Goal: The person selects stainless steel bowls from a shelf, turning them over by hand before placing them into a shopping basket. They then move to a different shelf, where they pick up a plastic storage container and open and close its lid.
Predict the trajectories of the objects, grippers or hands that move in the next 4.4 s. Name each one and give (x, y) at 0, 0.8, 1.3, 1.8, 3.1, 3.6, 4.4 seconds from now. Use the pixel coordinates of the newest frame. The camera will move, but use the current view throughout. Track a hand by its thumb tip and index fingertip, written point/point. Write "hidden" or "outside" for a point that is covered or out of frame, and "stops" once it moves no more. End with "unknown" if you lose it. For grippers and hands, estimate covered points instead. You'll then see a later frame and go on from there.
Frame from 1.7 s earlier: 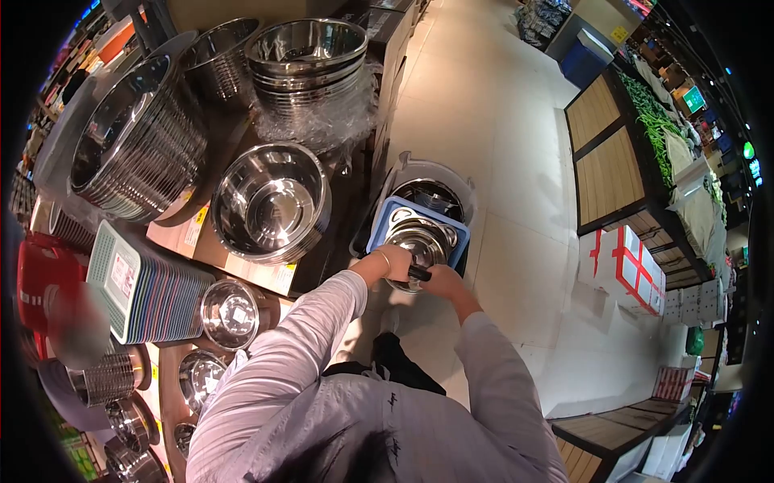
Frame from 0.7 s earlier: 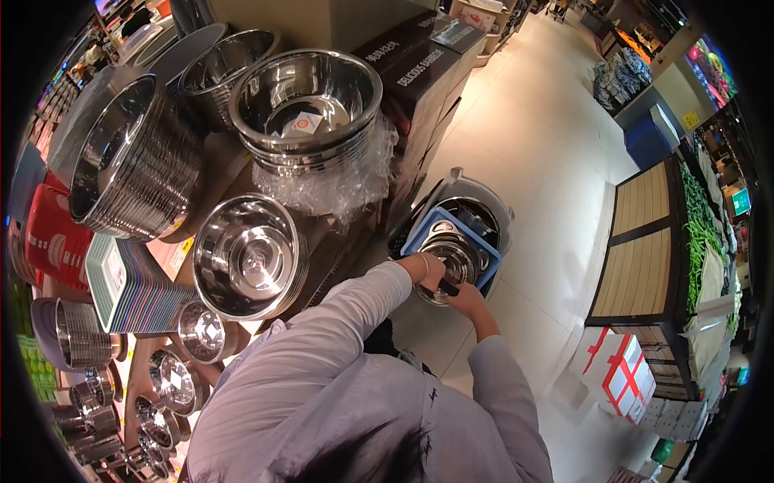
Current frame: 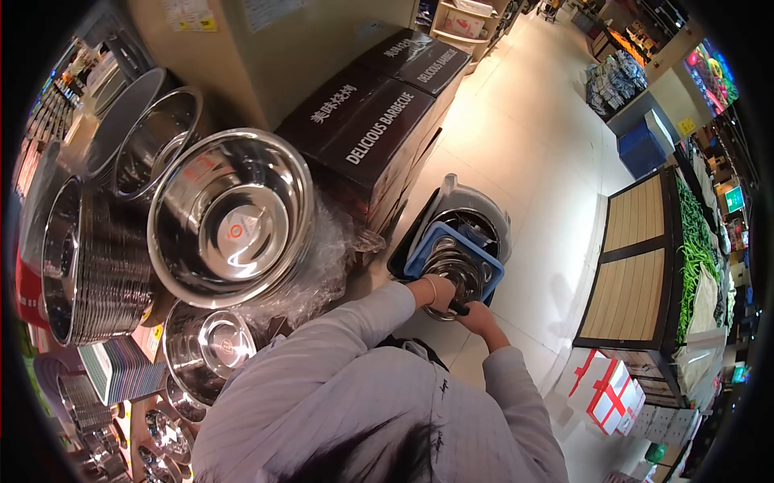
wheeled shopping basket loaded with housewares: (457, 248) (499, 189) (509, 152) (501, 113) (433, 53) (397, 44) (350, 39)
left hand: (446, 311)/(440, 302) (489, 230)/(480, 227) (507, 183)/(501, 184) (520, 143)/(515, 145) (465, 64)/(459, 68) (431, 50)/(426, 54) (383, 39)/(379, 44)
right hand: (454, 317)/(462, 314) (498, 241)/(497, 239) (517, 192)/(518, 191) (529, 148)/(530, 148) (467, 64)/(465, 64) (433, 49)/(431, 49) (384, 39)/(381, 39)

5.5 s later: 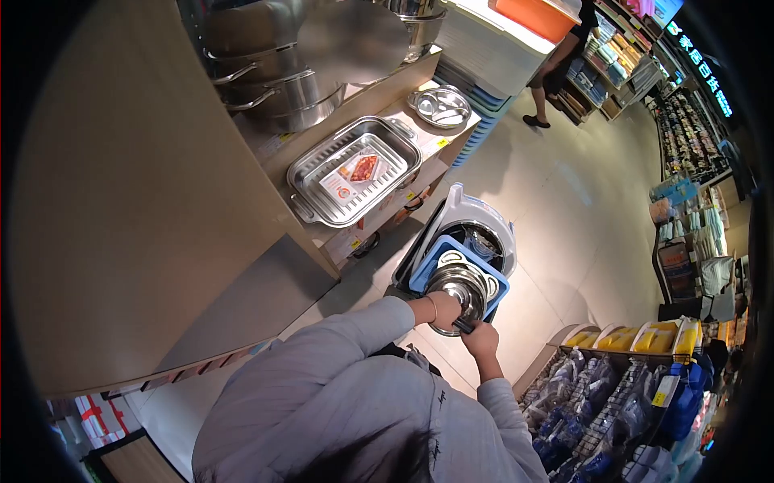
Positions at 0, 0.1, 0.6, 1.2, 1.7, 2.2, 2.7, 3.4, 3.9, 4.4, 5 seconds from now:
wheeled shopping basket loaded with housewares: (460, 260) (465, 254) (484, 227) (503, 205) (512, 196) stops
nested stainless steel bowls: (457, 295) (457, 295) (457, 295) (457, 295) (457, 295) (457, 295) (512, 206) (514, 208) (521, 208) (542, 200) (566, 237)
left hand: (450, 328)/(444, 319) (456, 318)/(449, 309) (484, 259)/(479, 252) (511, 216)/(505, 211) (530, 203)/(524, 198) (533, 197)/(528, 193) (531, 197)/(528, 194) (531, 198)/(527, 194) (533, 202)/(527, 196) (541, 181)/(534, 182) (506, 189)/(498, 186)
right hand: (462, 333)/(469, 330) (468, 323)/(474, 321) (494, 268)/(500, 268) (520, 224)/(523, 226) (537, 210)/(539, 211) (547, 193)/(546, 193) (532, 206)/(538, 206) (533, 212)/(537, 210) (534, 209)/(538, 207) (555, 204)/(558, 199) (576, 235)/(577, 234)

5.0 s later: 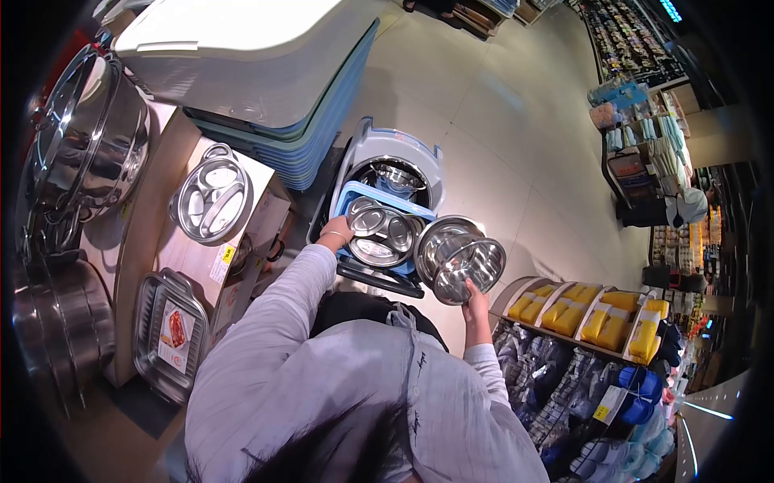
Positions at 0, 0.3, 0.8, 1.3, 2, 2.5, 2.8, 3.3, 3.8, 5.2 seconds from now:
wheeled shopping basket loaded with housewares: (382, 208) (382, 208) (382, 208) (382, 208) (382, 208) (382, 208) (382, 208) (382, 208) (382, 208) (389, 184)
nested stainless steel bowls: (461, 261) (460, 272) (454, 266) (443, 254) (398, 244) (390, 245) (382, 246) (383, 249) (387, 249) (390, 207)
left hand: (355, 233)/(346, 226) (354, 227)/(346, 224) (354, 228)/(344, 225) (352, 226)/(345, 223) (360, 221)/(356, 223) (363, 249)/(362, 235) (355, 251)/(352, 240) (340, 242)/(338, 234) (213, 287)/(211, 282) (375, 257)/(369, 249)
right hand: (467, 280)/(470, 272) (466, 291)/(467, 285) (462, 287)/(466, 278) (454, 275)/(458, 266) (415, 255)/(421, 246) (405, 254)/(412, 244) (403, 256)/(413, 246) (401, 258)/(416, 247) (399, 259)/(413, 245) (393, 261)/(404, 258)

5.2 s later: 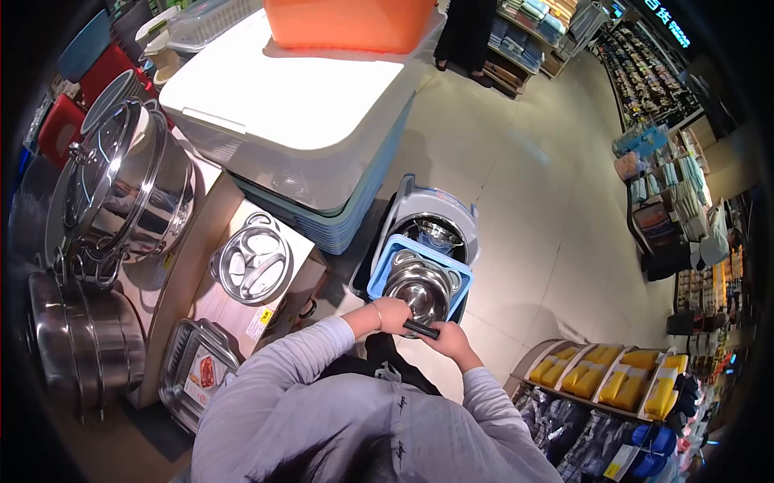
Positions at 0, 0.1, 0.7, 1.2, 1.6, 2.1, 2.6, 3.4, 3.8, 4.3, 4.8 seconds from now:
wheeled shopping basket loaded with housewares: (421, 256) (425, 246) (445, 207) (456, 174) (462, 139) (454, 107) (436, 84) (397, 61) (380, 54) (355, 49) (333, 44)
left hand: (404, 332)/(399, 324) (409, 317)/(404, 310) (437, 253)/(429, 245) (458, 203)/(450, 197) (478, 161)/(469, 159) (484, 119)/(477, 119) (474, 91)/(467, 93) (443, 57)/(437, 60) (423, 47)/(418, 50) (395, 39)/(391, 42) (370, 32)/(367, 35)
right hand: (420, 337)/(431, 334) (425, 322)/(435, 320) (451, 257)/(458, 254) (471, 204)/(479, 207) (489, 160)/(496, 160) (492, 119)/(497, 115) (481, 89)/(481, 86) (448, 56)/(444, 54) (428, 48)/(425, 45) (400, 38)/(396, 34) (373, 32)/(370, 28)

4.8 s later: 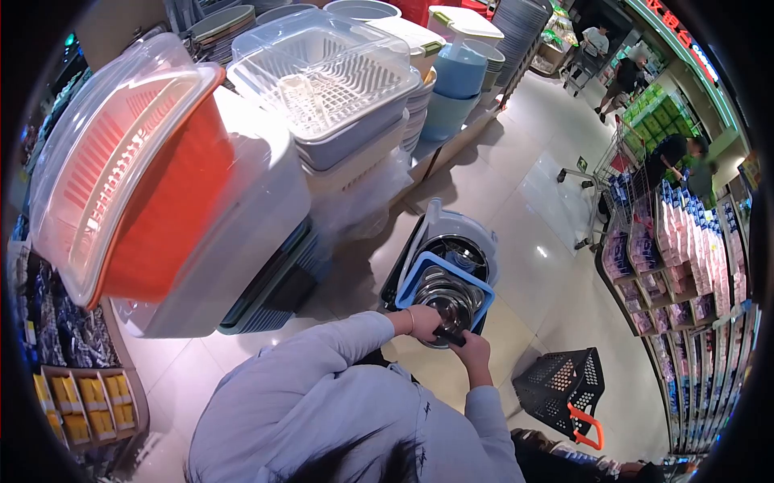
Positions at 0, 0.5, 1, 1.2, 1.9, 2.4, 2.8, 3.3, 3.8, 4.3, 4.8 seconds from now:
wheeled shopping basket loaded with housewares: (443, 275) (459, 214) (470, 172) (476, 159) (501, 128) (503, 115) (506, 106) (515, 86) stops
clear storage container with white lid and green latch: (464, 33) (464, 33) (464, 33) (464, 33) (464, 33) (464, 33) (466, 30) (466, 33) (469, 32) (488, 23) (492, 37)
left hand: (431, 340)/(430, 333) (457, 284)/(452, 280) (470, 234)/(466, 231) (471, 218)/(468, 215) (489, 164)/(487, 161) (467, 57)/(463, 55) (454, 37)/(436, 34) (442, 29)/(432, 35) (440, 26)/(433, 34) (475, 21)/(464, 18) (498, 33)/(489, 23)
right hand: (449, 346)/(462, 342) (471, 294)/(482, 289) (481, 248)/(490, 243) (483, 228)/(493, 225) (499, 172)/(506, 172) (510, 152)/(514, 152) (516, 139)/(522, 141) (523, 110)/(525, 112) (490, 37)/(487, 42) (514, 43)/(508, 42) (516, 66)/(507, 65)

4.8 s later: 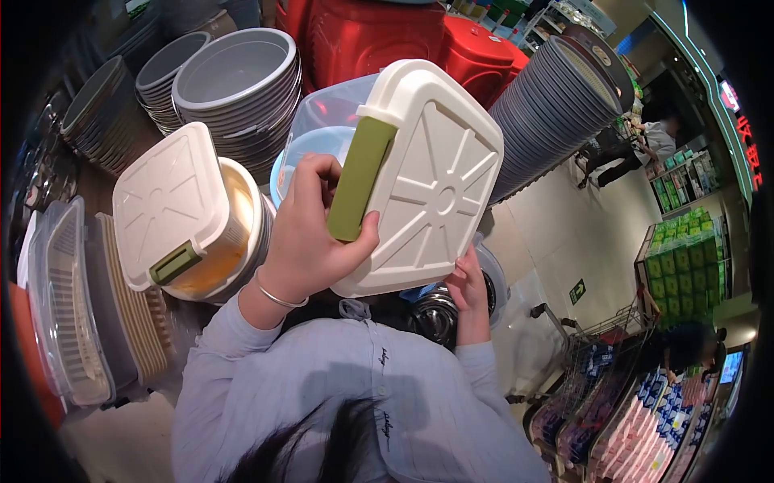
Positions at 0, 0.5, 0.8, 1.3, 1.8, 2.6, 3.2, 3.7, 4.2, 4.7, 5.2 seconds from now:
clear storage container with white lid and green latch: (405, 179) (395, 183) (387, 175) (368, 172) (366, 171) (356, 167) (354, 164) (353, 164) (360, 167) (365, 167) (369, 168)
left hand: (373, 220)/(343, 175) (400, 282)/(421, 225) (404, 295)/(432, 258) (444, 358)/(491, 324) (430, 360)/(476, 325) (304, 269)/(286, 213) (281, 208)/(253, 173) (260, 219)/(252, 188) (351, 345)/(383, 339) (286, 215)/(270, 186) (285, 219)/(272, 203)
right hand: (460, 260)/(455, 231) (463, 248)/(452, 232) (462, 244)/(446, 229) (449, 266)/(435, 238) (437, 272)/(426, 240) (417, 226)/(410, 218) (400, 219)/(414, 216) (380, 238)/(430, 207) (400, 283)/(411, 263) (453, 268)/(460, 257) (458, 268)/(468, 256)

